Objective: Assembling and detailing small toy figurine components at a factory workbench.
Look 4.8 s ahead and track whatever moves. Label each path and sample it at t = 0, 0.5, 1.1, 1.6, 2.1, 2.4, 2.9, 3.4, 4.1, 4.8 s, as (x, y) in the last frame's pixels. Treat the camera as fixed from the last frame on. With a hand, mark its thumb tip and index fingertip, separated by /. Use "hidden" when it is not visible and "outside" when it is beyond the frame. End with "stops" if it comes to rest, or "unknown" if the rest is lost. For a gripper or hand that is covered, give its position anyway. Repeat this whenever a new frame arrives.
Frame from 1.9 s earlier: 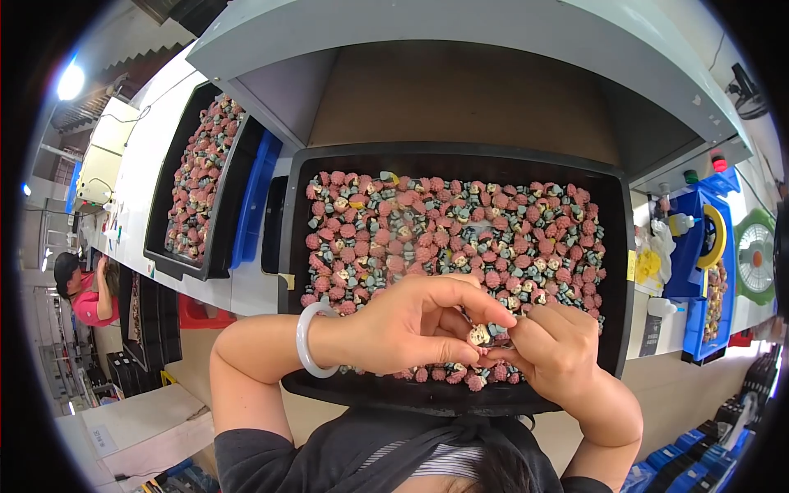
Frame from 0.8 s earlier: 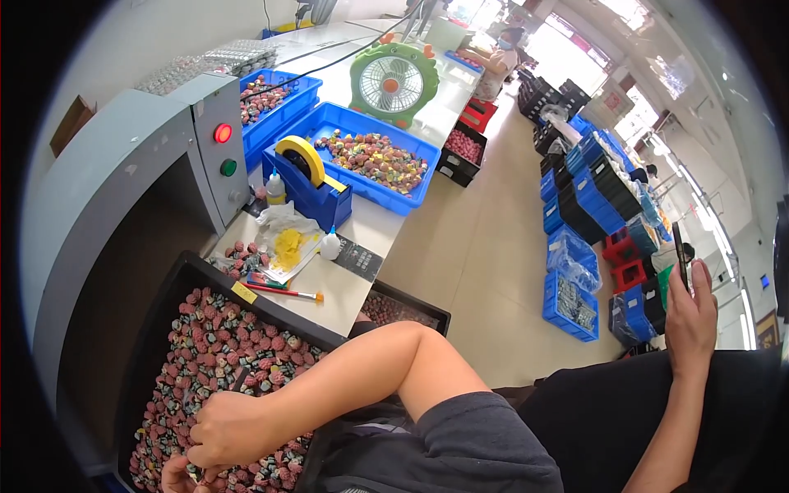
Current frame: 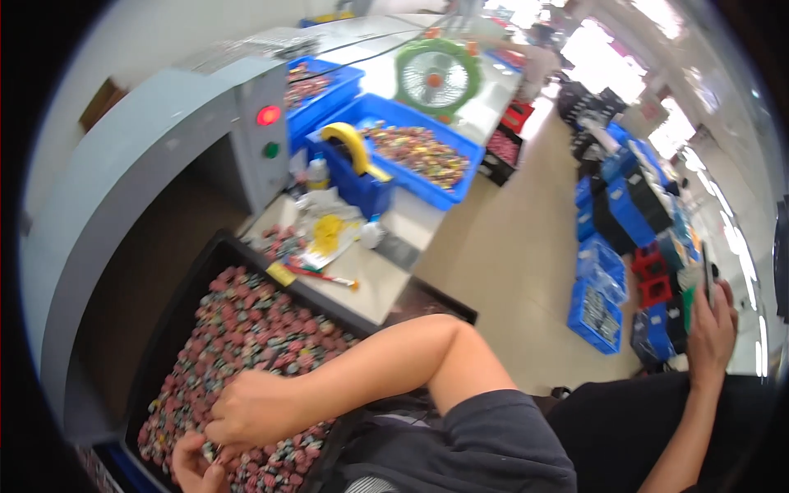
red-handled paintbrush: (320, 275) (320, 275) (320, 275) (347, 238) (240, 339) (228, 335) (216, 384) stops
small black trimming snips: (272, 330) (281, 257) (313, 265) (349, 273) (242, 384) (233, 349) (268, 366) (241, 414) (234, 395) (228, 378)
pink and teal toy figurine: (212, 452) (212, 433) (213, 431) (219, 428) (226, 425) (221, 426) (223, 437) (230, 429) hidden hidden
left hand: (215, 462)/(195, 432) (214, 445)/(198, 418) (216, 441)/(196, 413) (237, 435)/(215, 411) (234, 436)/(213, 417) (233, 438)/(211, 417) (235, 450)/(212, 426) (235, 451)/(212, 422) unknown
right hand: (237, 458)/(235, 431) (258, 276)/(259, 262) (342, 281)/(345, 272) (317, 301)/(309, 296) (224, 379)/(224, 389) (220, 362)/(223, 367) (271, 373)/(270, 356) (252, 431)/(243, 410) (219, 390)/(240, 373) (223, 402)/(231, 390)

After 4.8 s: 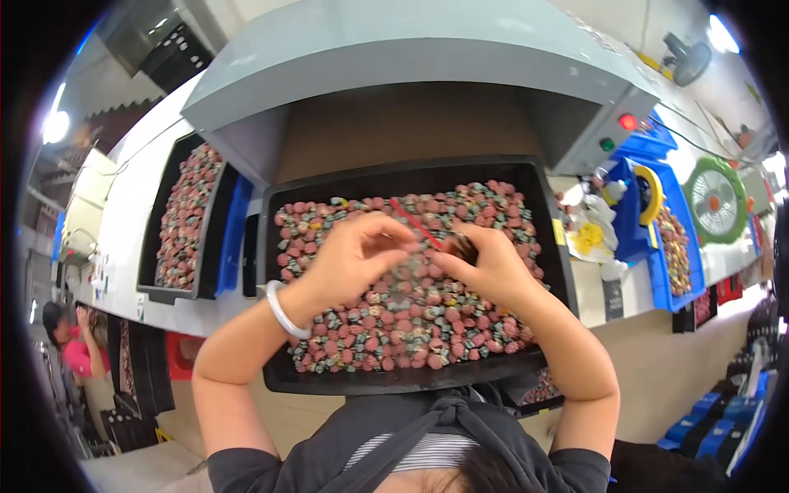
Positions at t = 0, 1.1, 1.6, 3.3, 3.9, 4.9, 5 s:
small black trimming snips: (461, 249) (433, 293) (426, 295) hidden (452, 290) (445, 301) (444, 301)
pink and teal toy figurine: (413, 250) (422, 288) (421, 292) (410, 264) (429, 289) (430, 299) (429, 298)
left hand: (393, 258)/(400, 246) (416, 316)/(415, 279) (417, 317)/(412, 281) (403, 275)/(425, 250) (415, 303)/(430, 270) (416, 320)/(432, 276) (415, 321)/(431, 276)
right hand: (435, 259)/(448, 258) (419, 307)/(445, 285) (417, 310)/(448, 290) (453, 268)/(458, 257) (424, 313)/(454, 289) (427, 315)/(460, 297) (427, 315)/(461, 296)

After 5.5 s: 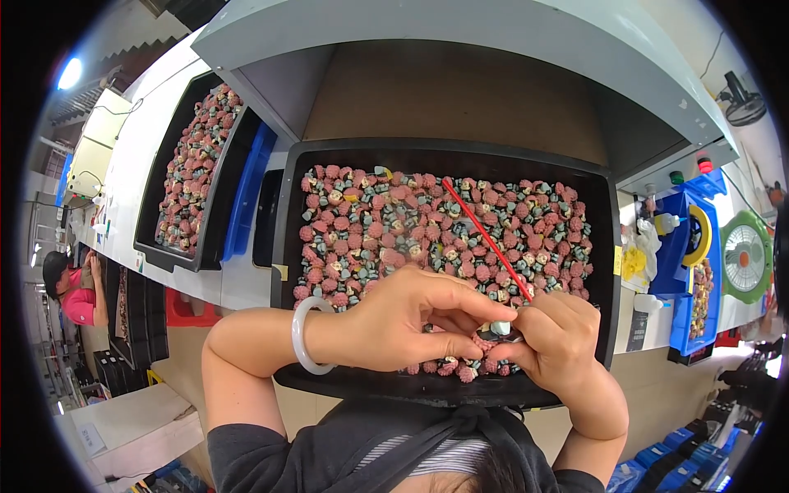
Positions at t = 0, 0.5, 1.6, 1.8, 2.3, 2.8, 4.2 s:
red-handled paintbrush: (494, 246) (494, 246) (494, 246) (494, 246) (494, 246) (647, 329) (457, 238)
small black trimming snips: (510, 336) (513, 338) (507, 333) (504, 330) (541, 285) (595, 338) hidden
pink and teal toy figurine: (496, 334) (496, 335) (492, 328) (490, 326) (481, 273) (485, 296) (474, 304)
left hand: (477, 356)/(508, 313) (470, 355)/(506, 318) (475, 354)/(504, 310) (475, 352)/(503, 309) (469, 297)/(486, 254) (473, 317)/(492, 279) (468, 329)/(478, 303)
right hand: (483, 347)/(530, 334) (480, 354)/(534, 337) (481, 345)/(522, 329) (483, 342)/(525, 325) (544, 294)/(551, 289) (545, 295)/(555, 297) (483, 317)/(515, 317)

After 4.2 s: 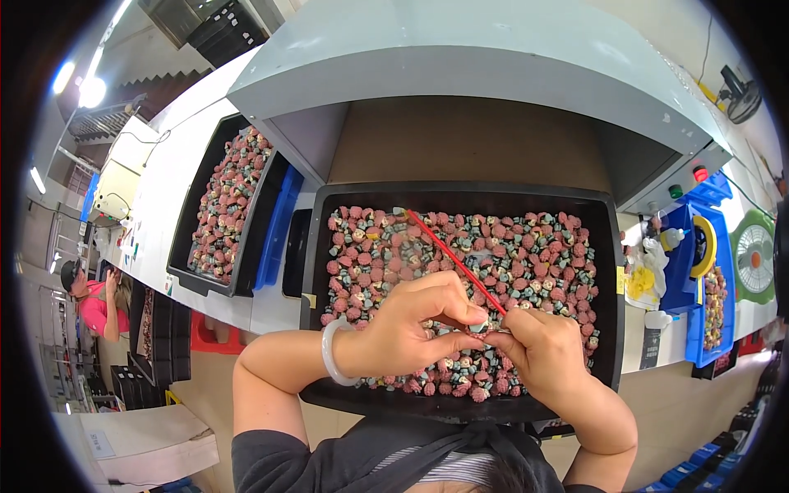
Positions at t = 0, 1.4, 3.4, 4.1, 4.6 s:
left hand: (473, 347)/(479, 323) (480, 328)/(487, 297) (376, 365)/(368, 351) stops
right hand: (488, 338)/(517, 337) (507, 297)/(519, 305) outside outside (502, 433)/(499, 426)

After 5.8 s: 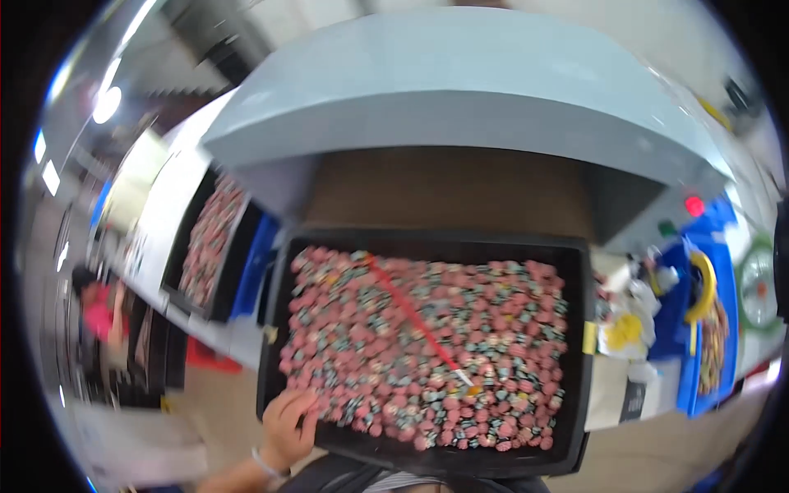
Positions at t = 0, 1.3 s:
left hand: (312, 410)/(312, 397) (324, 396)/(318, 387)
right hand: (428, 365)/(432, 356) (381, 419)/(370, 408)

